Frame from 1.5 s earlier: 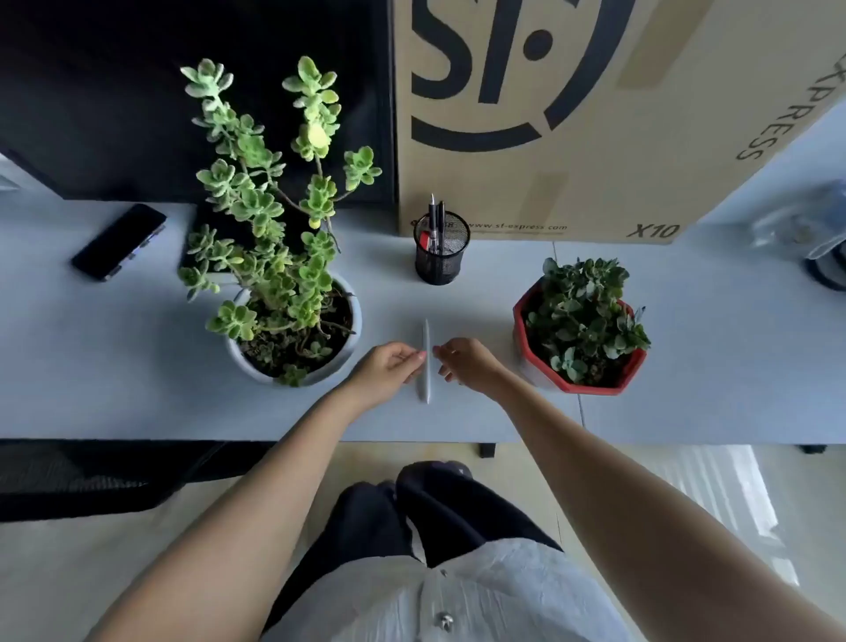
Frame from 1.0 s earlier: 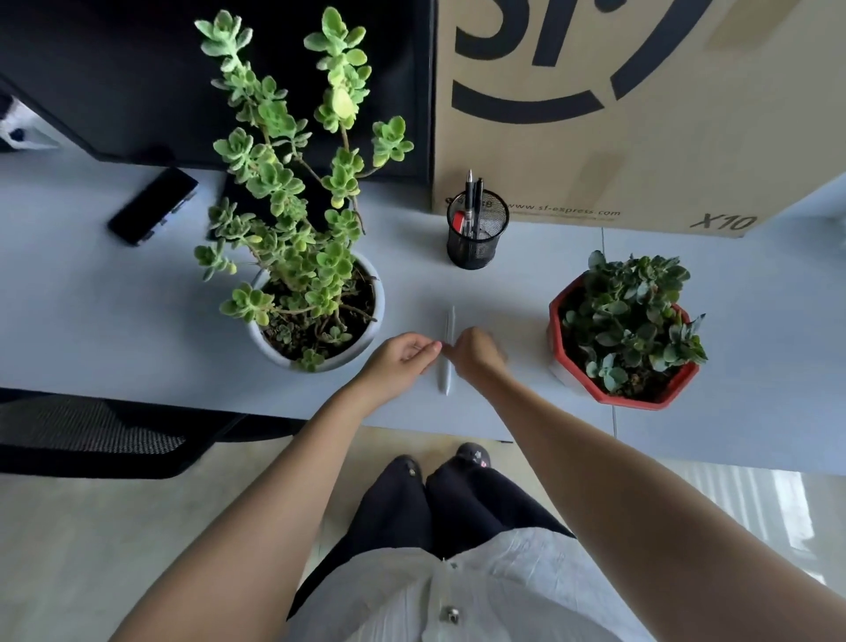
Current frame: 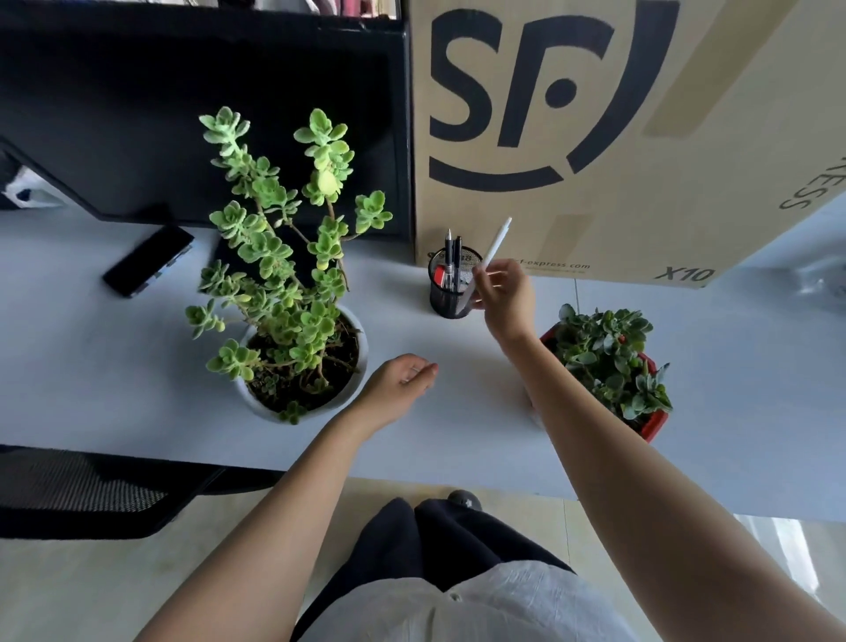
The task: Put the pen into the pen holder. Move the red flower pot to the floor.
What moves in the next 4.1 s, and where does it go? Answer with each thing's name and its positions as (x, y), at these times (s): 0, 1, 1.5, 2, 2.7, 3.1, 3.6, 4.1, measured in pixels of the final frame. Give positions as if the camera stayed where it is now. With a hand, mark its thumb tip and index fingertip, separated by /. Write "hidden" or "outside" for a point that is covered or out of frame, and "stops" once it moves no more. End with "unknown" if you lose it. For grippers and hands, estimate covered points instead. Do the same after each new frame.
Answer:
white pen: (484, 265) (463, 266) (476, 274) stops
red flower pot with short succulent: (604, 380) (604, 380) (604, 380) (604, 380) (604, 380) (604, 380) (587, 388) (584, 388)
left hand: (435, 367)/(436, 374) (454, 306)/(456, 314) (464, 308)/(465, 318) (482, 320)/(484, 330) (536, 400)/(524, 391) (563, 418)/(543, 392) (553, 401)/(531, 370) (551, 404)/(539, 370)
right hand: (477, 267)/(483, 275) (461, 267)/(467, 270) (474, 255)/(480, 264) (491, 254)/(496, 264) (575, 389)/(572, 393) (649, 446)/(638, 452) (640, 440)/(633, 431) (632, 428)/(625, 407)

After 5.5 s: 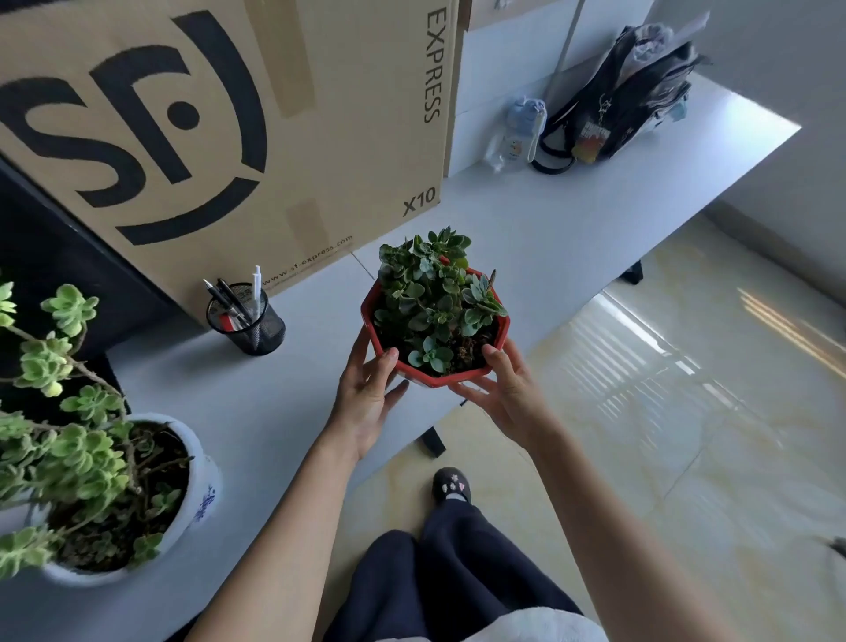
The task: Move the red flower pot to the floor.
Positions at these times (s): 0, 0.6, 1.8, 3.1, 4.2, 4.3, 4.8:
red flower pot with short succulent: (436, 322) (591, 328) outside outside outside outside outside
left hand: (397, 350)/(382, 318) (557, 344)/(536, 311) outside outside outside outside outside
right hand: (479, 347)/(473, 329) (639, 364)/(625, 345) outside outside outside outside outside

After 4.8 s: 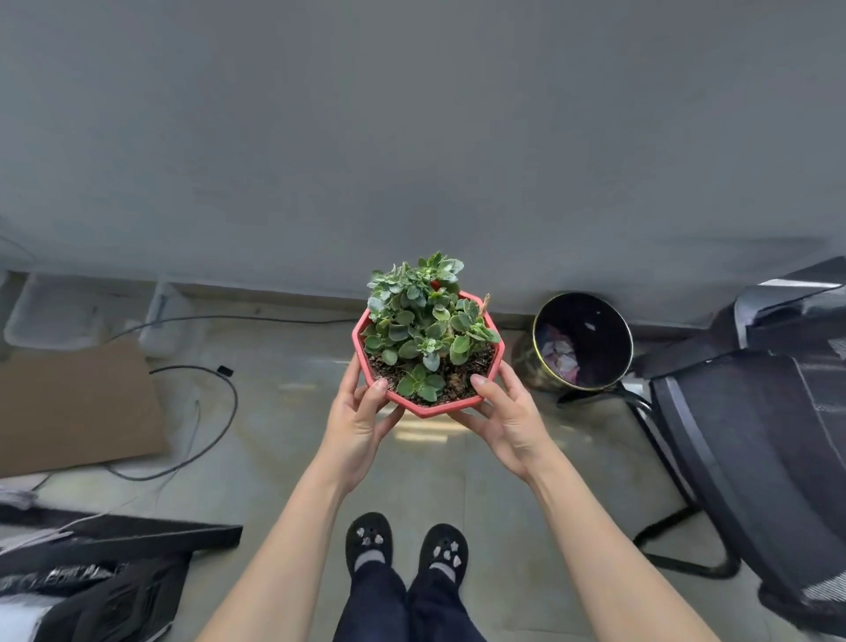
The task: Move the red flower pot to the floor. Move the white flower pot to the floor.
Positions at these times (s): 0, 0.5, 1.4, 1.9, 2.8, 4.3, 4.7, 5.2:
red flower pot with short succulent: (427, 348) (414, 352) (408, 348) (410, 348) (410, 348) (402, 337) stops
left hand: (393, 379)/(379, 343) (391, 369)/(382, 347) (390, 360)/(385, 343) (392, 358)/(387, 341) (394, 357)/(389, 341) (335, 317)/(343, 313) (173, 363)/(191, 354) outside
right hand: (470, 383)/(469, 356) (436, 374)/(441, 357) (424, 364)/(427, 350) (423, 364)/(427, 350) (426, 361)/(427, 350) (408, 319)/(403, 313) (278, 348)/(274, 335) (35, 454)/(27, 437)

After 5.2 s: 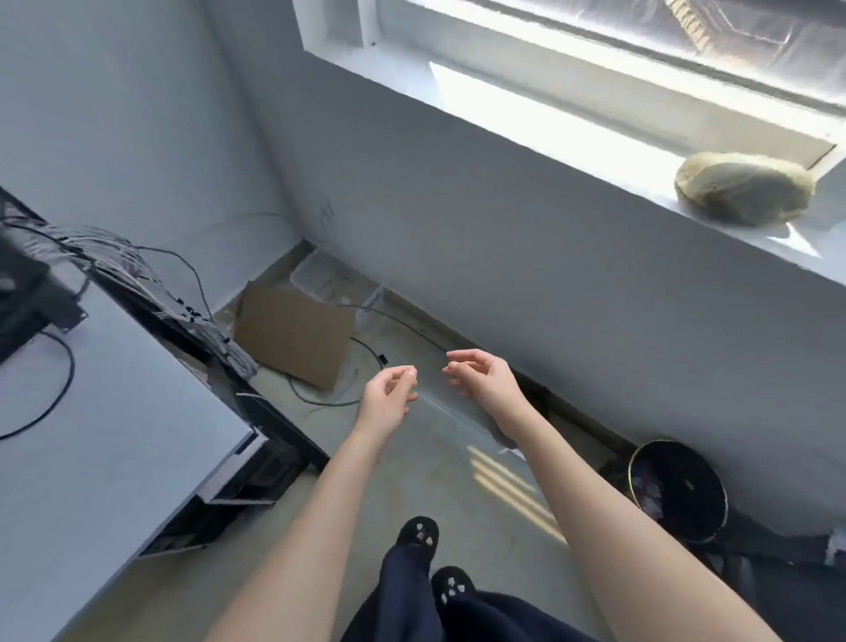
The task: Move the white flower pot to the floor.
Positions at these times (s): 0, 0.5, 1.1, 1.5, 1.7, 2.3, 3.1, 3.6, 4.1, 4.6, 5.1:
left hand: (412, 369)/(417, 370) (286, 515)/(294, 505) outside outside outside unknown
right hand: (450, 367)/(445, 359) (324, 482)/(315, 476) outside outside outside outside unknown

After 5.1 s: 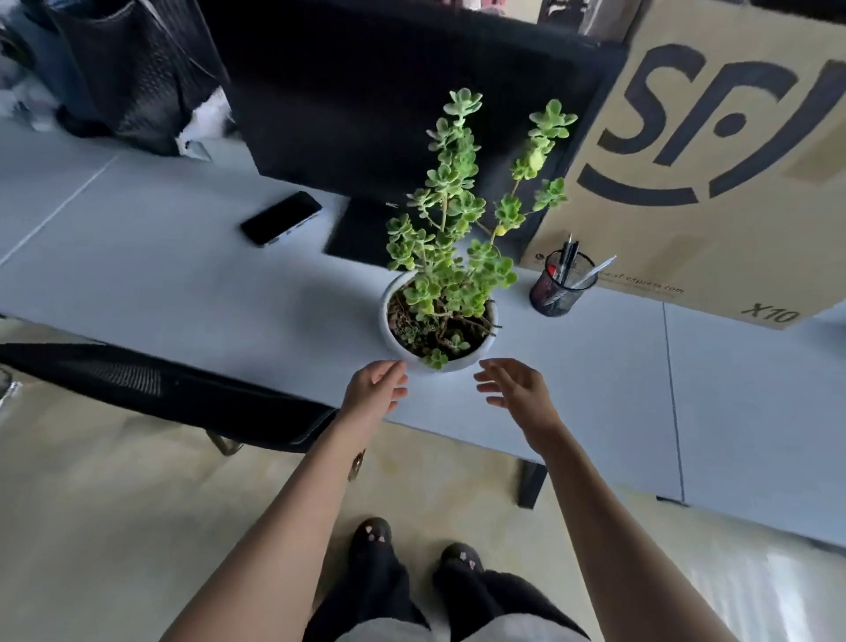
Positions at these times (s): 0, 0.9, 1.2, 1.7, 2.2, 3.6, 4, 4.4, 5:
white flower pot with tall succulent: (440, 319) (439, 325) (437, 325) (437, 325) (442, 326) (607, 392) (732, 499) outside outside
left hand: (402, 360)/(407, 364) (405, 333)/(407, 321) (410, 328)/(413, 314) (412, 328)/(414, 313) (409, 330)/(415, 314) (567, 379)/(575, 362) (685, 476)/(692, 455) outside outside
right hand: (485, 363)/(478, 367) (462, 344)/(465, 328) (458, 342)/(461, 328) (458, 343)/(452, 333) (460, 343)/(453, 335) (632, 449)/(614, 430) (769, 580)/(753, 566) outside outside

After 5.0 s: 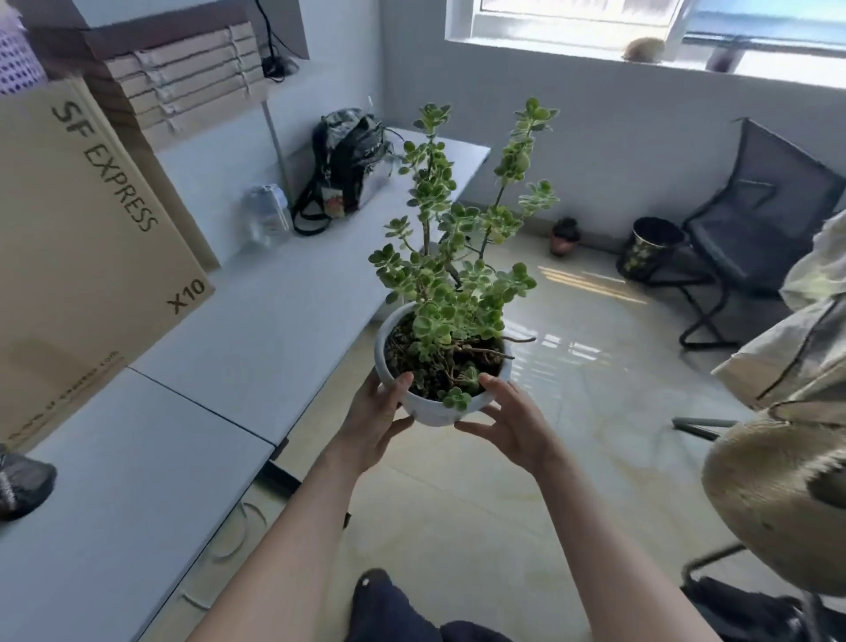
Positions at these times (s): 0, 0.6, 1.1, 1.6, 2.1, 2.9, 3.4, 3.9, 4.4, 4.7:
white flower pot with tall succulent: (443, 361) (503, 254) (549, 207) (583, 153) (572, 117) (581, 86) (577, 74) (563, 83) (549, 122) (541, 156)
left hand: (414, 370)/(408, 354) (478, 255)/(478, 250) (529, 207)/(528, 199) (565, 155)/(563, 154) (557, 118)/(555, 119) (570, 84)/(566, 93) (569, 73)/(564, 80) (553, 84)/(551, 88) (544, 117)/(539, 127) (538, 151)/(532, 161)
right hand: (474, 380)/(466, 374) (524, 269)/(519, 267) (567, 219)/(560, 223) (600, 161)/(592, 170) (586, 124)/(581, 132) (594, 90)/(588, 99) (589, 79)/(584, 84) (574, 84)/(570, 89) (558, 127)/(555, 130) (550, 161)/(547, 163)

